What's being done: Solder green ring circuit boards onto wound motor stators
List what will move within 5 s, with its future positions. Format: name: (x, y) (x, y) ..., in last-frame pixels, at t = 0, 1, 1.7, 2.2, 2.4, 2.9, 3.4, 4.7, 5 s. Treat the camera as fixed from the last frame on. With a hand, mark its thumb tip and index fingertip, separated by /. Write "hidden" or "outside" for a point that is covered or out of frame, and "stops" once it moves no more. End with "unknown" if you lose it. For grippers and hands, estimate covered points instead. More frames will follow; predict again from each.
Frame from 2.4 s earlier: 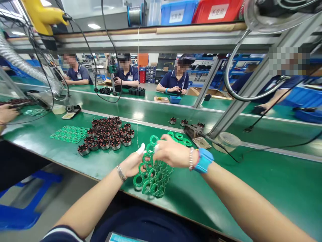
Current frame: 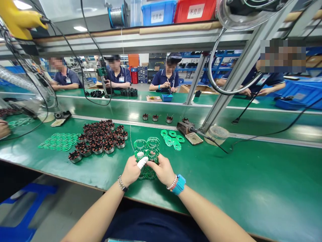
green ring circuit board panel: (146, 157) (151, 161) (158, 171) (160, 168) (161, 163) (166, 157) (162, 157) (163, 154) (163, 154)
left hand: (150, 158)/(151, 157) (156, 151)/(155, 148) (150, 175)/(151, 162) (157, 169)/(157, 163) (170, 167)/(166, 165) (174, 156)/(170, 158) (172, 155)/(169, 158) (165, 153)/(161, 154) (164, 151)/(161, 154)
right hand: (147, 160)/(145, 153) (150, 162)/(157, 143) (171, 171)/(169, 164) (172, 167)/(169, 167) (176, 166)/(173, 165) (180, 156)/(177, 155) (184, 146)/(182, 138) (172, 152)/(170, 151) (168, 152)/(168, 151)

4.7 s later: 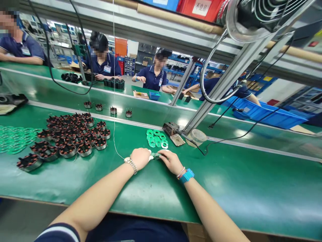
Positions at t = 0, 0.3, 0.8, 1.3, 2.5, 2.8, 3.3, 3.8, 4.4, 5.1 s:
green ring circuit board panel: (149, 157) (150, 157) (144, 153) (143, 151) (139, 151) (132, 147) (134, 147) (138, 150) (143, 149) hidden
left hand: (152, 156)/(147, 157) (151, 154)/(148, 156) (146, 152)/(142, 153) (146, 151)/(143, 153) (137, 151)/(135, 152) (134, 147)/(133, 147) (134, 148)/(134, 147) (135, 150)/(136, 149) (139, 149)/(139, 149) (153, 147)/(153, 138)
right hand: (159, 155)/(156, 153) (155, 154)/(154, 153) (147, 136)/(147, 133) (141, 130)/(140, 126) (140, 150)/(140, 147) (141, 138)/(141, 135) (140, 140)/(136, 136) (142, 150)/(141, 147) (144, 149)/(145, 146) (156, 147)/(156, 139)

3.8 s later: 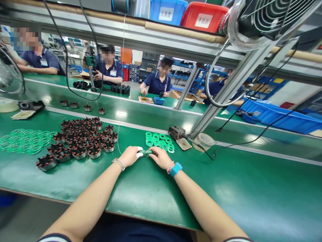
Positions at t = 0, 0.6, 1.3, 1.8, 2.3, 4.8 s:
left hand: (142, 152)/(143, 152) (146, 152)/(146, 152) (159, 151)/(159, 142) (161, 152)/(160, 143) (125, 164)/(125, 162) unknown
right hand: (149, 153)/(147, 150) (151, 153)/(151, 149) (162, 150)/(162, 143) (163, 148)/(161, 143) (161, 150)/(161, 146) (149, 189)/(145, 176)

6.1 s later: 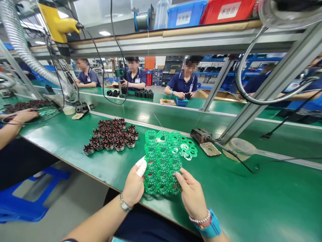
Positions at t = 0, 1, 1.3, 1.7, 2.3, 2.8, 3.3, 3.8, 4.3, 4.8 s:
green ring circuit board panel: (163, 163) (165, 172) (173, 170) (169, 174) (171, 172) (172, 168) (169, 166) (169, 180) (170, 179) (171, 177)
left hand: (146, 160)/(150, 156) (165, 169)/(165, 166) (170, 167)/(169, 165) (171, 166)/(170, 158) (173, 168)/(176, 165) (168, 159)/(169, 160) (176, 161)/(174, 155) (171, 185)/(172, 179) (160, 175)/(160, 171) (175, 182)/(169, 178)
right hand: (176, 172)/(174, 167) (172, 172)/(170, 169) (176, 166)/(173, 166) (180, 165)/(170, 164) (169, 169)/(165, 163) (172, 167)/(169, 165) (167, 170)/(170, 155) (183, 184)/(179, 181) (181, 183)/(178, 178) (181, 180)/(179, 178)

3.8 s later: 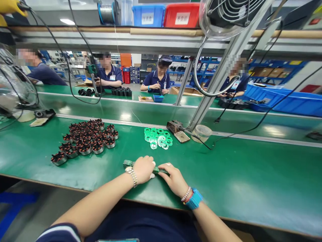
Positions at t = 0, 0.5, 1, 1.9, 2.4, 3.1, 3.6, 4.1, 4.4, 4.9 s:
green ring circuit board panel: (148, 169) (150, 168) (151, 166) (156, 159) (149, 159) (154, 158) (151, 157) (142, 152) stops
left hand: (151, 173)/(151, 167) (141, 167)/(141, 164) (155, 169)/(150, 168) (162, 157)/(156, 159) (161, 157)/(156, 159) (157, 159)/(153, 158) (149, 156)/(148, 159) (143, 150)/(141, 153) stops
right hand: (160, 170)/(157, 168) (160, 169)/(157, 166) (159, 167)/(158, 166) (165, 156)/(164, 156) (172, 143)/(170, 138) (162, 156)/(158, 154) (157, 155)/(155, 153) (144, 133)/(145, 131) (138, 128)/(138, 125) (146, 151)/(141, 149)

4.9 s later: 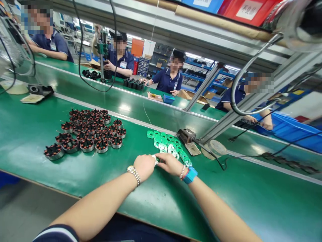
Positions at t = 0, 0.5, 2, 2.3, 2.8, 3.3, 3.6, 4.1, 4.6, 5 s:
green ring circuit board panel: (155, 161) (151, 162) (149, 160) (147, 157) hidden hidden hidden hidden hidden hidden
soldering iron: (199, 143) (199, 143) (199, 143) (199, 143) (199, 143) (199, 143) (201, 146) (233, 162) (213, 161) (209, 169)
left hand: (154, 160)/(152, 161) (148, 163)/(149, 162) (145, 159)/(146, 156) (146, 156)/(146, 153) (161, 148)/(162, 144) (166, 157)/(167, 146) (179, 172)/(182, 162) (149, 182)/(154, 169) (131, 182)/(134, 167) (118, 146)/(118, 141)
right hand: (158, 162)/(152, 157) (154, 163)/(152, 160) (148, 161)/(147, 158) (147, 158)/(148, 155) (172, 156)/(171, 148) (188, 150)/(187, 144) (202, 140)/(199, 139) (239, 157)/(239, 157) (217, 156)/(214, 157) (204, 165)/(201, 162)

